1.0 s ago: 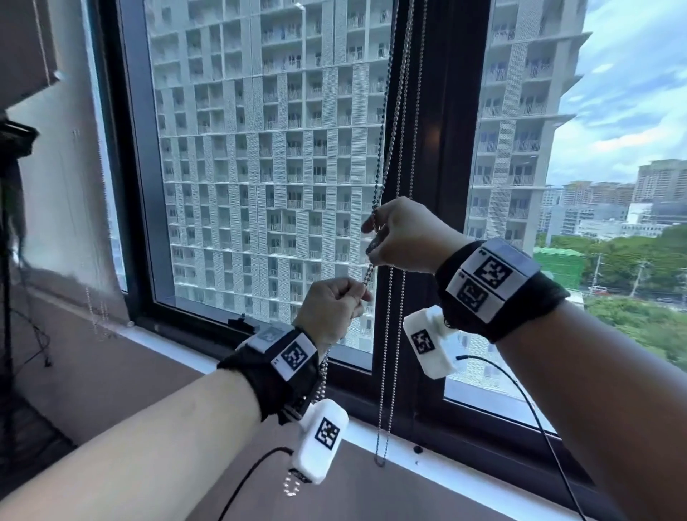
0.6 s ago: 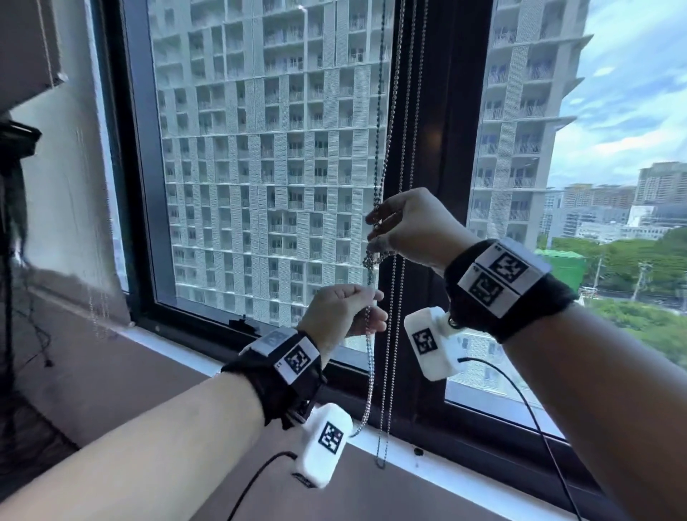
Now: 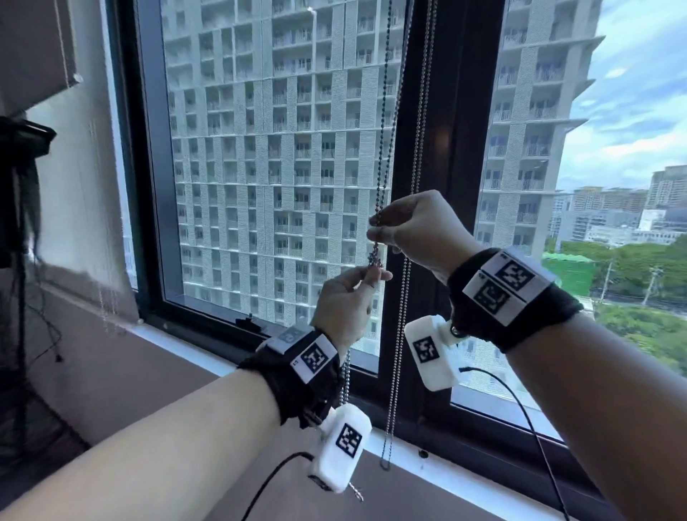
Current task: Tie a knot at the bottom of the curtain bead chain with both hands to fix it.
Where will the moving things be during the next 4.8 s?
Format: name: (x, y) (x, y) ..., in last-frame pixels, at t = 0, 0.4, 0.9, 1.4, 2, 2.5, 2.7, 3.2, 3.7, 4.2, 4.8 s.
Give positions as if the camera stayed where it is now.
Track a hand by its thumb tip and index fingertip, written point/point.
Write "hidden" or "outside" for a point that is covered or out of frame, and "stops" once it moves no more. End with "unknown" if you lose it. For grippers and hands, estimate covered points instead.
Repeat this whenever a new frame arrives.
metal curtain bead chain: (375, 257) (369, 273) (370, 254) (368, 259) (377, 235) (367, 235) (375, 242) (385, 239) (395, 235) (381, 268) (387, 270)
left hand: (376, 268)/(387, 277) (380, 291)/(390, 305) (364, 210)/(377, 217) (359, 215)/(374, 226) (378, 223)/(377, 224) (362, 207)/(365, 211) (373, 214)/(380, 223) (375, 212)/(386, 222) (365, 261)/(358, 261) (379, 252)/(376, 265) (374, 294)/(382, 302)
right hand: (365, 233)/(370, 227) (356, 250)/(361, 261) (351, 262)/(355, 277) (382, 214)/(378, 211) (368, 191)/(369, 190) (377, 197)/(377, 192) (378, 197)/(376, 192) (373, 203)/(370, 197) (379, 203)/(377, 201) (371, 228)/(373, 233) (380, 233)/(380, 243)

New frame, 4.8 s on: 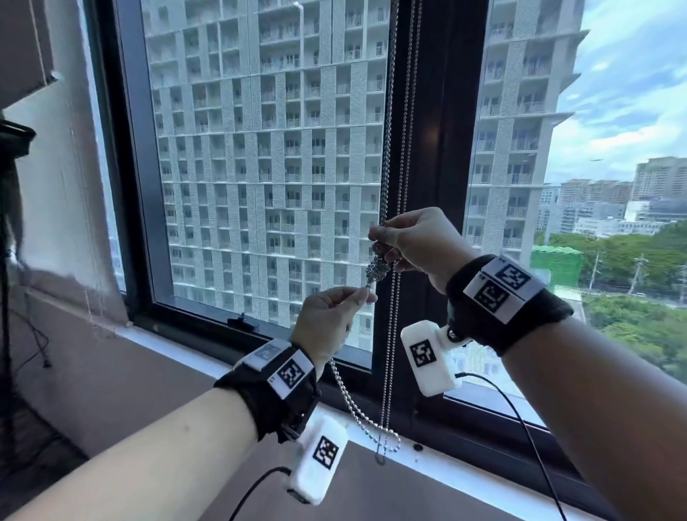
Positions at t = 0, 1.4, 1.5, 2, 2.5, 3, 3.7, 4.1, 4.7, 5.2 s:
metal curtain bead chain: (377, 265) (354, 254) (356, 261) (361, 251) (363, 258) (371, 253) (381, 252) (377, 266) (389, 271) (388, 275)
left hand: (364, 290)/(372, 298) (336, 202)/(358, 210) (351, 210)/(365, 218) (372, 215)/(366, 219) (366, 211)/(371, 223) (376, 218)/(385, 228) (354, 225)/(350, 231) (354, 292)/(358, 306) (378, 295)/(386, 303) (378, 302)/(388, 317)
right hand: (369, 229)/(370, 239) (384, 212)/(380, 212) (385, 196)/(378, 197) (377, 187)/(374, 191) (382, 201)/(379, 199) (370, 201)/(368, 199) (374, 197)/(374, 204) (373, 220)/(376, 232) (378, 228)/(380, 238) (376, 229)/(376, 241)

